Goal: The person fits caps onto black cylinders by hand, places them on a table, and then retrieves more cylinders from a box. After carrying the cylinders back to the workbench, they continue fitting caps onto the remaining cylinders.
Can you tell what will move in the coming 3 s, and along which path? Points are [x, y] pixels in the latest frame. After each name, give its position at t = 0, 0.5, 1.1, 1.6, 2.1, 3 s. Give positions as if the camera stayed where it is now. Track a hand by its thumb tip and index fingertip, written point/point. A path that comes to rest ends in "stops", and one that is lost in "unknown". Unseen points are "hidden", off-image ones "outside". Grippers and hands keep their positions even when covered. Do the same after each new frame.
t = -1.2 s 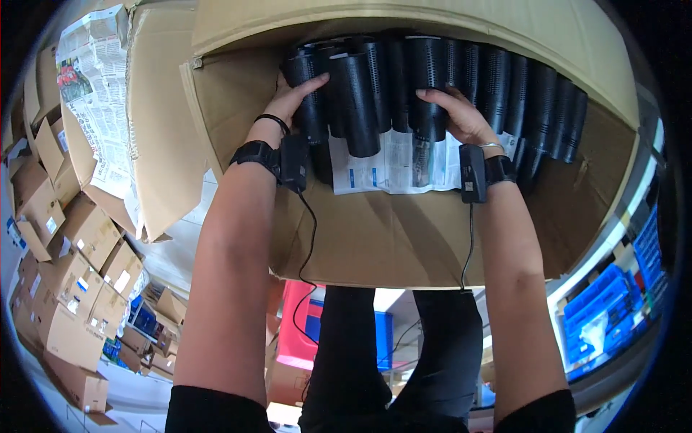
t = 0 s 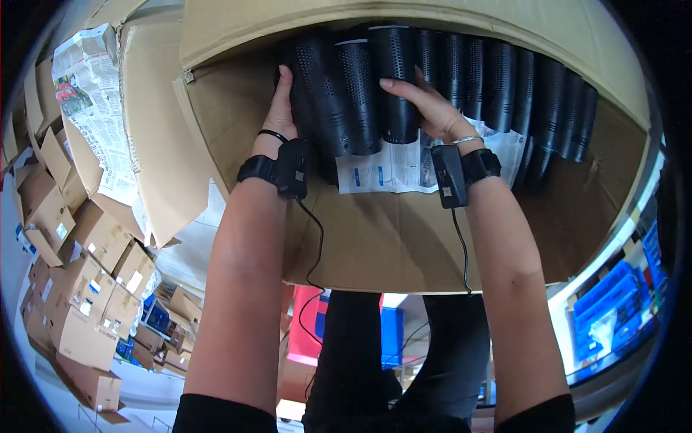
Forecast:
bunch of black cylinders: [357, 92] [355, 95] [363, 99] [403, 164] [421, 422] outside
left hand: [283, 64]/[319, 69] [306, 71]/[332, 76] [327, 98]/[332, 92] [361, 164]/[375, 154] outside/[385, 406] outside
right hand: [384, 88]/[402, 70] [385, 92]/[404, 70] [404, 92]/[396, 97] [452, 161]/[435, 156] [468, 432]/[460, 394] outside

